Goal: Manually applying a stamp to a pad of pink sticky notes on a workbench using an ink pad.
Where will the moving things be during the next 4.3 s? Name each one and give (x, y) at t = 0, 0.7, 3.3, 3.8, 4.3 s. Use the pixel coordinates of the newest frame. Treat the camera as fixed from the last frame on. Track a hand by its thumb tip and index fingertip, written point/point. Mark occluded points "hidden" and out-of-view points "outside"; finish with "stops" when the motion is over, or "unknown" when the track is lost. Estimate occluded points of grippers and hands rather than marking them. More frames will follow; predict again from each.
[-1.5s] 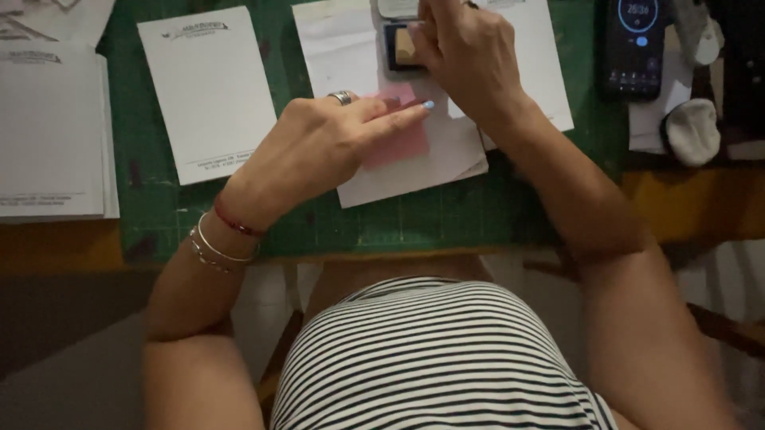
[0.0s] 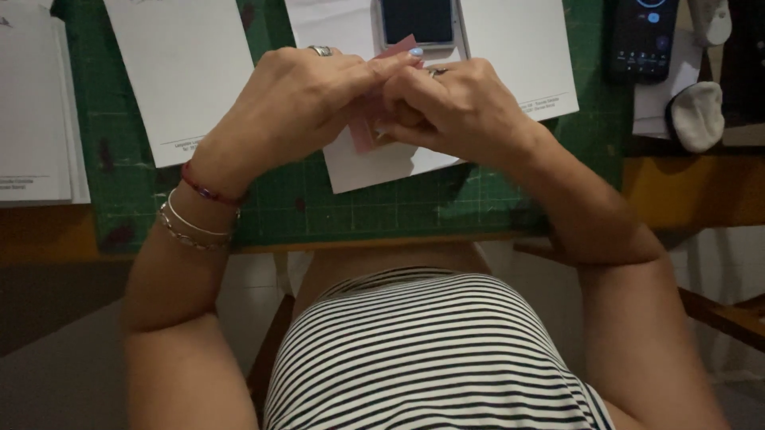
wooden rubber stamp: (385, 129) (378, 131) hidden hidden (412, 3)
pink sticky note pad: (373, 98) (369, 102) (389, 104) stops
left hand: (375, 97)/(410, 47) (378, 96)/(414, 50) (374, 140)/(372, 127) (368, 138)/(376, 121) (362, 116)/(385, 115)

